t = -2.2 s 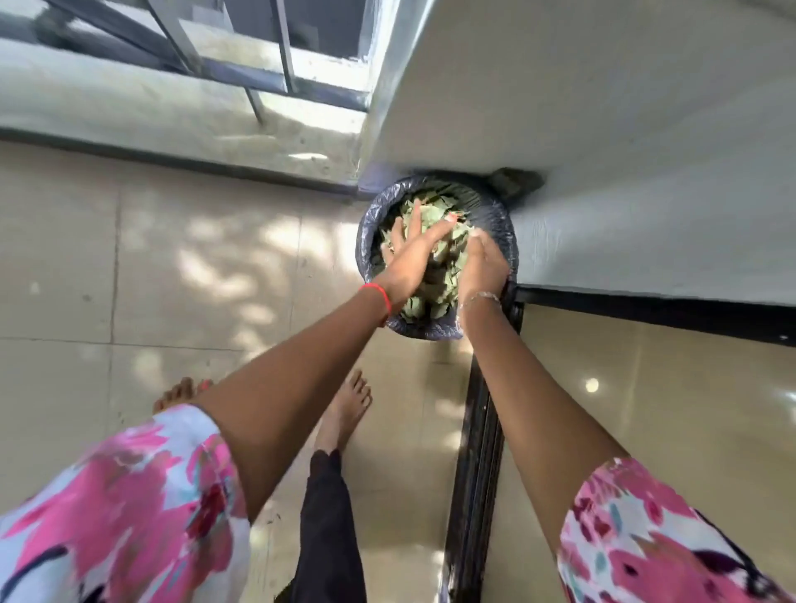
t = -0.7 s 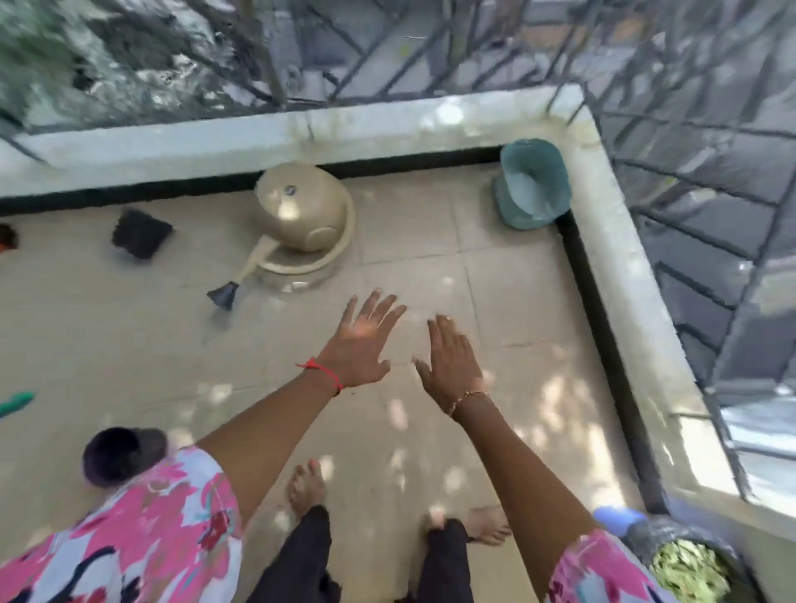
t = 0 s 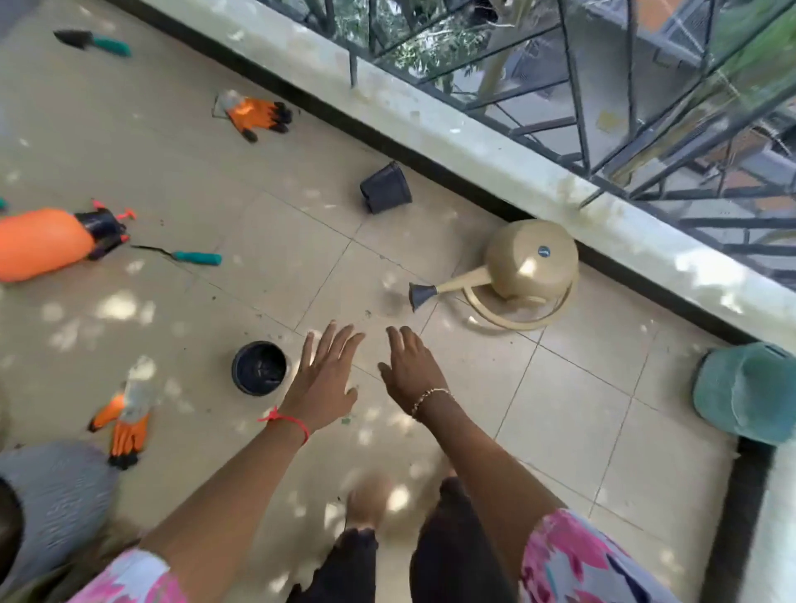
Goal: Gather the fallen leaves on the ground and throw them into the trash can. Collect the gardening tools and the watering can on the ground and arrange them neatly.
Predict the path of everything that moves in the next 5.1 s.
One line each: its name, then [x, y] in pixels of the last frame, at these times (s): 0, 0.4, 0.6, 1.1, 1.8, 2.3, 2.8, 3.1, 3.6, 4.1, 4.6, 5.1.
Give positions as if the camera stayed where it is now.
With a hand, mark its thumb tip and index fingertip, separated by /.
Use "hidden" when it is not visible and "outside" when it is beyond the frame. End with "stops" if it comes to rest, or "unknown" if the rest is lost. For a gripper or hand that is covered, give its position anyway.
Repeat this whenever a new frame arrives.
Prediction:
beige watering can: [527, 267] [527, 267] [527, 267] [531, 264] [589, 292] [679, 309] [696, 322] [691, 324] [684, 326] stops
left hand: [356, 381]/[360, 324] [408, 340]/[418, 300] [446, 313]/[459, 292] [474, 304]/[493, 298] [560, 283]/[570, 285] [651, 286]/[667, 287] [679, 293]/[691, 296] [677, 296]/[694, 293] [670, 285]/[691, 267] [490, 239]/[496, 200] [262, 220]/[238, 173] [162, 207]/[123, 185]
right hand: [380, 361]/[390, 326] [441, 337]/[448, 321] [486, 337]/[494, 328] [534, 330]/[528, 316] [639, 320]/[625, 308] [742, 329]/[727, 311] [758, 337]/[743, 318] [764, 333]/[748, 320] [710, 320]/[711, 278] [535, 249]/[521, 210] [309, 161]/[279, 134] [188, 149]/[173, 137]

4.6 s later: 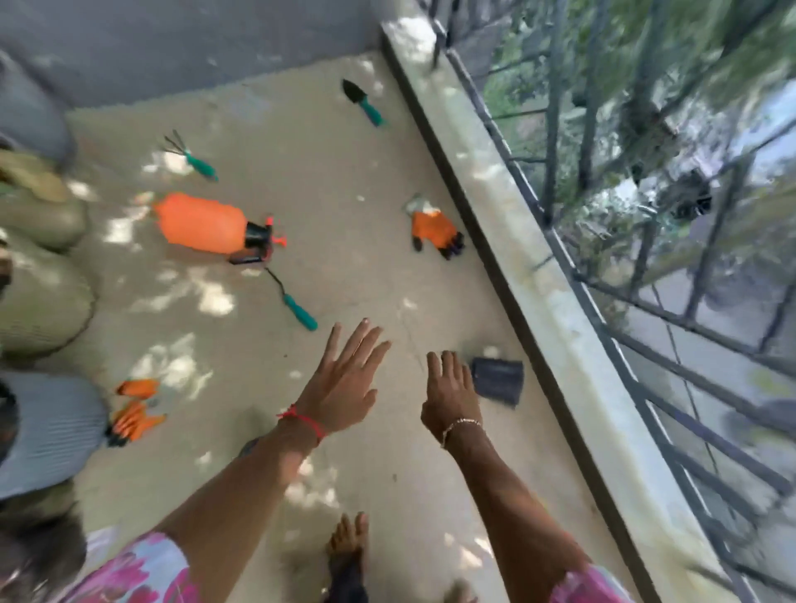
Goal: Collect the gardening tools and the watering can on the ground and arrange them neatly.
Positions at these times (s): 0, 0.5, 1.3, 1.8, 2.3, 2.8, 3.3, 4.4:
orange pump sprayer: [211, 228] [211, 228] [211, 228] [212, 234] [290, 219] [443, 289] [577, 537] outside
left hand: [357, 408]/[371, 350] [295, 310]/[283, 269] [235, 268]/[229, 245] [227, 265]/[222, 246] [251, 235]/[246, 202] [419, 319]/[412, 280] [577, 569]/[575, 499] outside
right hand: [439, 390]/[432, 342] [353, 280]/[350, 257] [256, 244]/[263, 247] [242, 241]/[241, 238] [297, 219]/[299, 208] [477, 309]/[476, 296] outside/[617, 588] outside

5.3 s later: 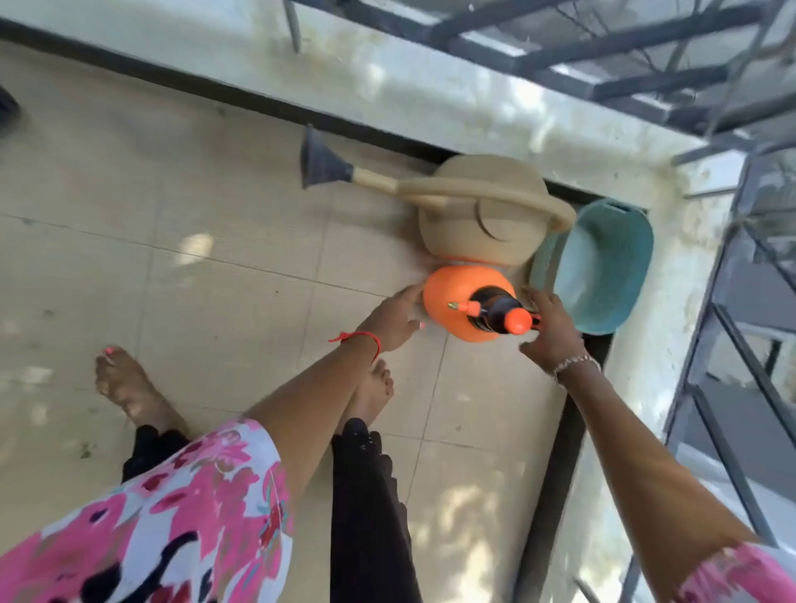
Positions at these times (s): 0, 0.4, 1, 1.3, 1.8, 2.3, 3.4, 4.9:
left hand: [418, 323]/[421, 284] [191, 321]/[195, 299] outside outside outside outside unknown
right hand: [530, 346]/[525, 291] [434, 300]/[453, 239] outside outside outside outside unknown

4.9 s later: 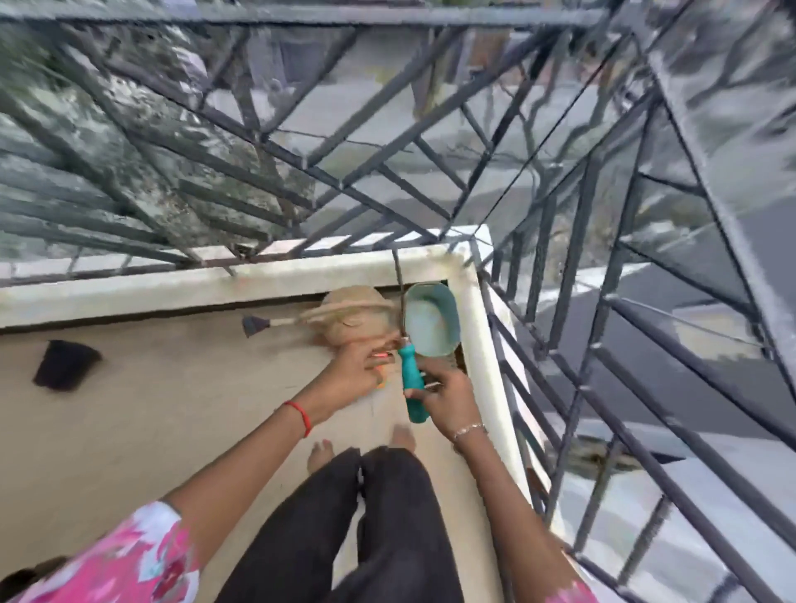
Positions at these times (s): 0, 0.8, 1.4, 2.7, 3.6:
thin weeder with teal handle: [405, 344] [413, 316] [410, 308] hidden hidden
left hand: [379, 378]/[399, 340] [401, 330]/[404, 308] [341, 327]/[344, 308] outside outside
right hand: [407, 397]/[410, 370] [418, 331]/[423, 331] [362, 335]/[365, 332] outside outside

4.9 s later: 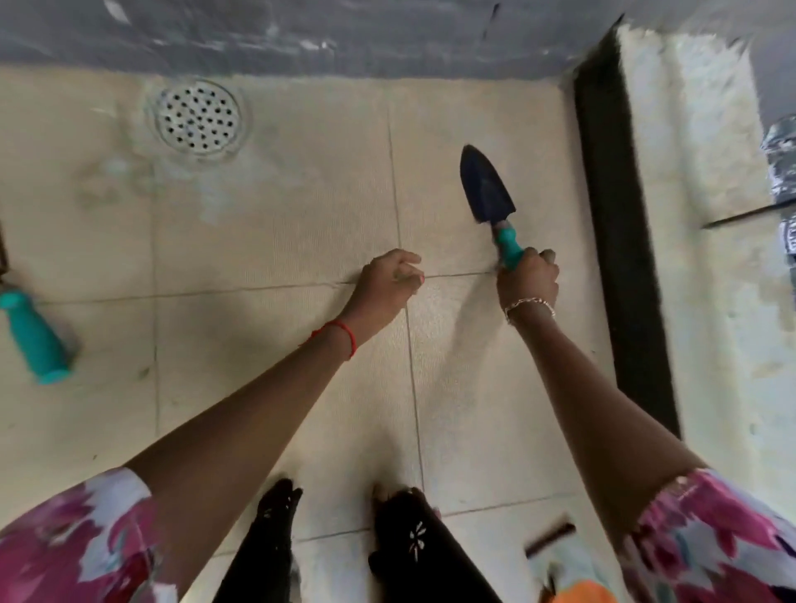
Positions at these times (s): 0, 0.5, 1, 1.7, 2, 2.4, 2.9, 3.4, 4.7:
trowel with teal handle: [500, 224] [388, 191] [154, 244] outside outside outside hidden hidden hidden
three-pronged hand rake with teal handle: [15, 302] [15, 302] [15, 302] [15, 302] [1, 295] outside hidden hidden hidden
left hand: [419, 280]/[421, 264] [390, 204]/[410, 219] [170, 242]/[193, 256] outside outside outside unknown
right hand: [510, 266]/[527, 255] [395, 245]/[408, 222] [176, 285]/[220, 299] outside outside/[19, 285] outside unknown

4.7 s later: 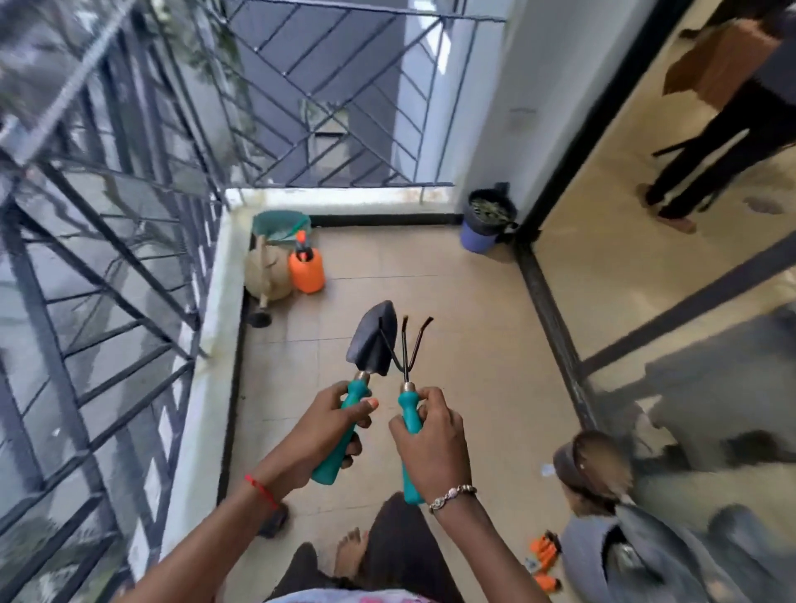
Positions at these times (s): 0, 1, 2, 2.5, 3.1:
trowel with teal handle: [361, 379] [301, 163] [264, 135] [275, 219] [278, 219]
three-pronged hand rake with teal handle: [408, 390] [330, 147] [286, 125] [286, 220] [281, 215]
left hand: [377, 399]/[375, 399] [315, 171]/[313, 168] [269, 135]/[271, 134] [278, 217]/[280, 219] [278, 219]/[284, 220]
right hand: [398, 408]/[412, 392] [330, 156]/[335, 153] [291, 130]/[291, 132] [292, 218]/[290, 222] [282, 215]/[281, 218]

